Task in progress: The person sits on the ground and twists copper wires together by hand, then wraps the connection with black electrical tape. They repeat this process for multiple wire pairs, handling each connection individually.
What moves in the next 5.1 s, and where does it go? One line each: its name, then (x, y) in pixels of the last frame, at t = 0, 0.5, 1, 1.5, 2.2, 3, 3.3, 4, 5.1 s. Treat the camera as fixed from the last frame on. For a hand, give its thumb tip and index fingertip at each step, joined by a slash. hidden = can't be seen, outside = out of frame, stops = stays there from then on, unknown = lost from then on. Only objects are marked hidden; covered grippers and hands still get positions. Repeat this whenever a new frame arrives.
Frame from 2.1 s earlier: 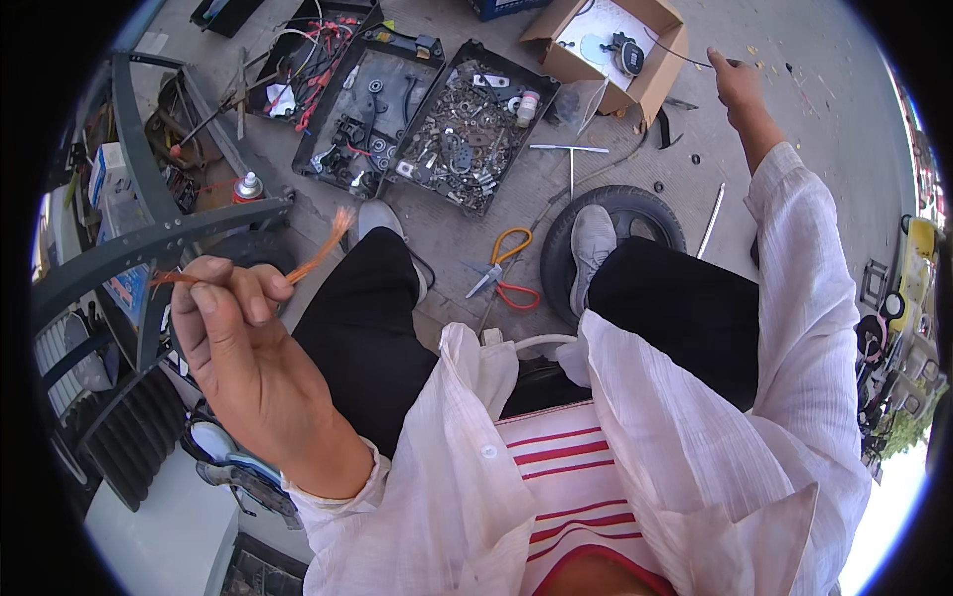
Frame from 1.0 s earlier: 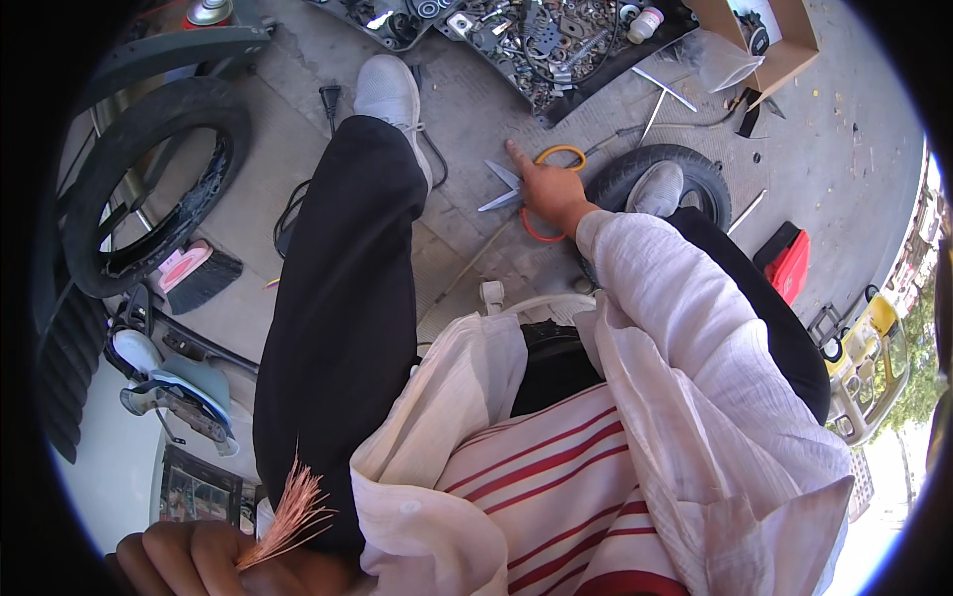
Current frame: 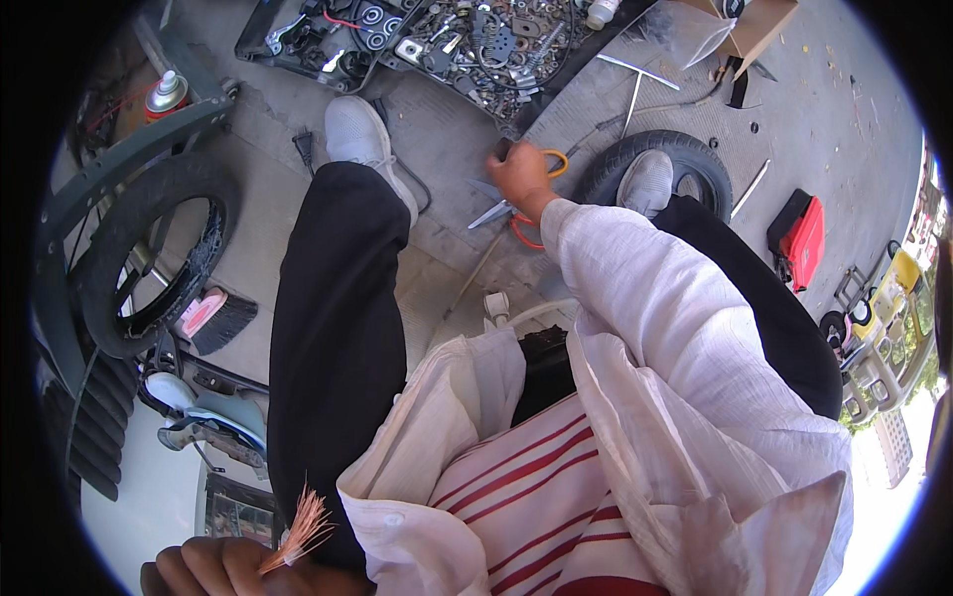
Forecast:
stranded copper wire bundle: (277, 560) (343, 569) (463, 486) (491, 462) (922, 441) (899, 399) (904, 382) (939, 313) (908, 356)
right hand: (492, 159)/(502, 158) (504, 199)/(486, 185) (705, 14)/(696, 7) outside unknown

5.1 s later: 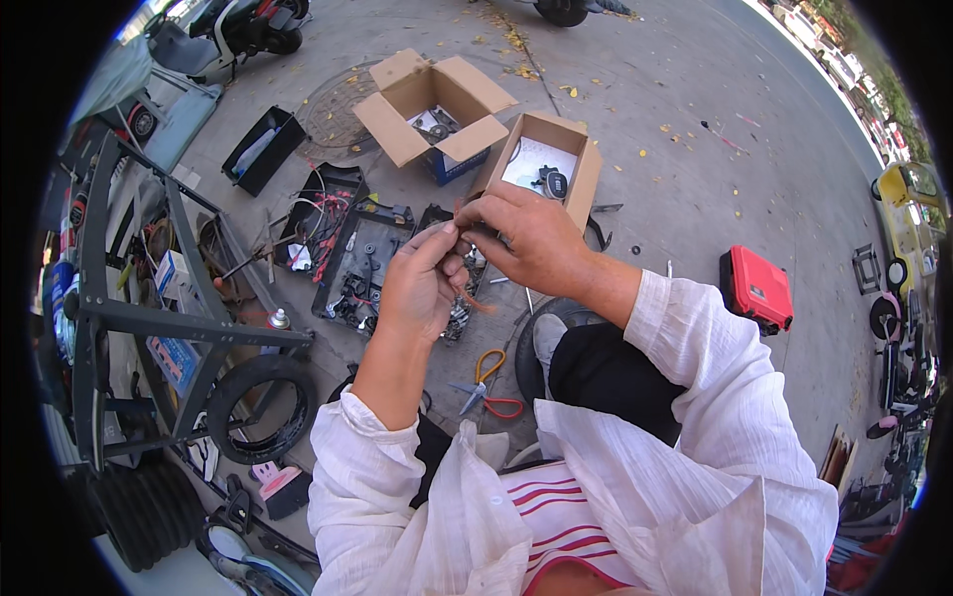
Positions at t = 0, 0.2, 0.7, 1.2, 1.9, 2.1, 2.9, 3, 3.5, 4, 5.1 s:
stranded copper wire bundle: (451, 264) (453, 265) (460, 262) (478, 234) (473, 226) (476, 218) (477, 231) (476, 231) (464, 271) (470, 283) (481, 248)
left hand: (448, 226)/(462, 224) (447, 225)/(462, 224) (458, 229)/(470, 230) (476, 235)/(479, 236) (470, 228)/(468, 231) (476, 220)/(477, 220) (476, 238)/(472, 233) (476, 239)/(473, 234) (473, 237)/(489, 242) (466, 235)/(485, 241) (475, 252)/(471, 248)
right hand: (475, 237)/(469, 222) (477, 231)/(471, 215) (482, 222)/(474, 203) (498, 226)/(497, 214) (494, 229)/(500, 217) (488, 219)/(497, 209) (489, 231)/(477, 224) (488, 234)/(481, 228) (486, 223)/(484, 224) (476, 224)/(471, 228) (489, 248)/(491, 262)

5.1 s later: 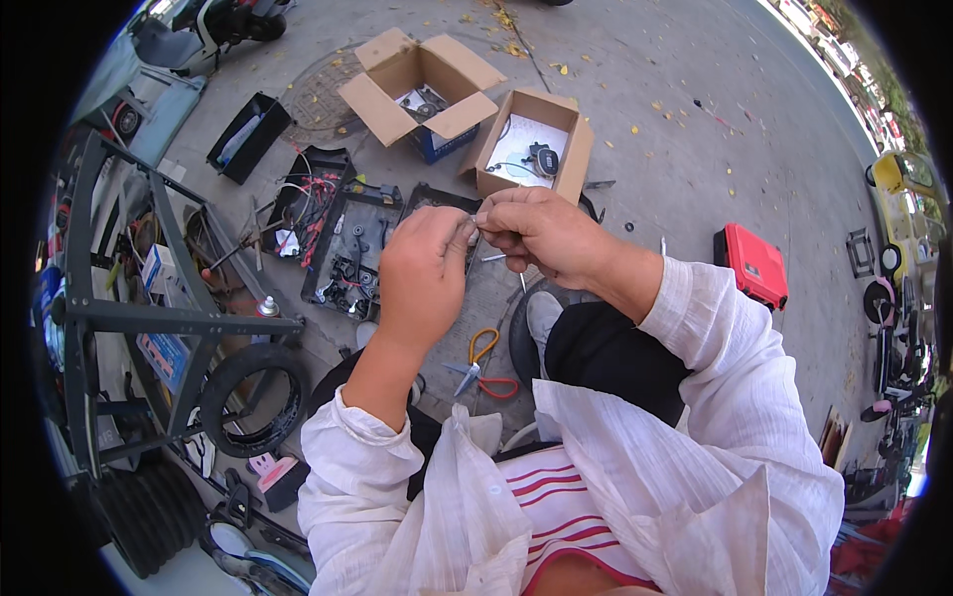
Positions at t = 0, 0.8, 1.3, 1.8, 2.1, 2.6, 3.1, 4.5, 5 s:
stranded copper wire bundle: (472, 222) (441, 288) (444, 293) (453, 274) (468, 274) (492, 272) (493, 271) (488, 238) (496, 237)
left hand: (465, 226)/(462, 223) (455, 225)/(465, 240) (470, 231)/(482, 241) (470, 226)/(483, 240) (473, 229)/(493, 243) (483, 227)/(499, 240) (486, 229)/(501, 240) (485, 238)/(500, 251) (495, 254)/(507, 268)
right hand: (481, 222)/(482, 237) (477, 224)/(481, 219) (485, 229)/(487, 218) (477, 216)/(475, 220) (474, 215)/(468, 226) (473, 200)/(477, 216) (485, 192)/(494, 208) (476, 213)/(472, 223) (507, 173)/(477, 179)

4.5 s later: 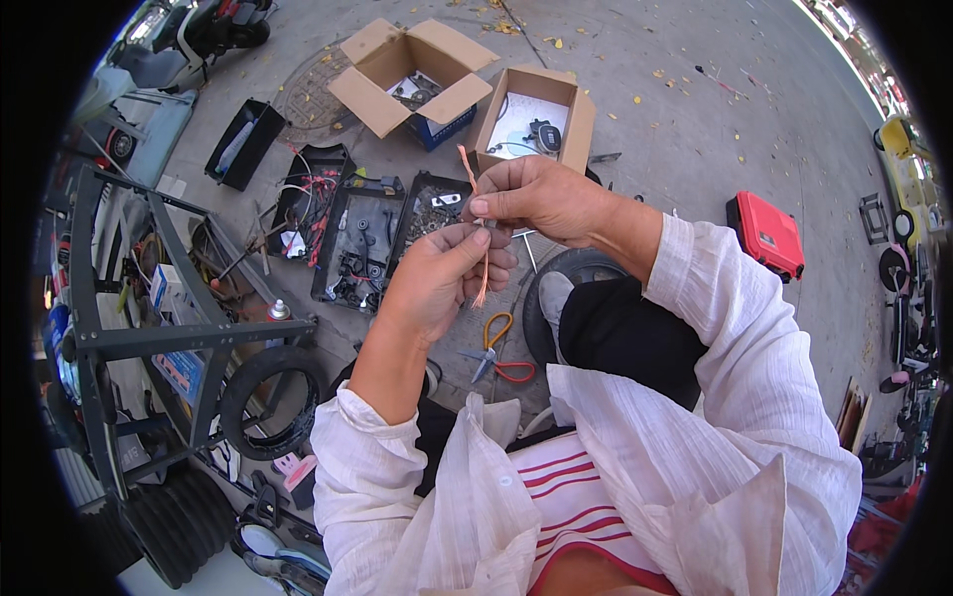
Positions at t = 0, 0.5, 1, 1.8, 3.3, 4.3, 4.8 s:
stranded copper wire bundle: (485, 228) (494, 226) (495, 219) (489, 218) (460, 212) (448, 195) (443, 232)
left hand: (482, 228)/(501, 239) (494, 244)/(508, 257) (492, 237)/(507, 252) (477, 236)/(490, 250) (457, 214)/(463, 211) (447, 194)/(453, 193) (432, 209)/(449, 192)
right hand: (470, 203)/(468, 213) (498, 159)/(468, 168) (497, 146)/(503, 157) (508, 149)/(506, 156) (488, 197)/(479, 186) (466, 192)/(475, 183) (447, 190)/(433, 194)

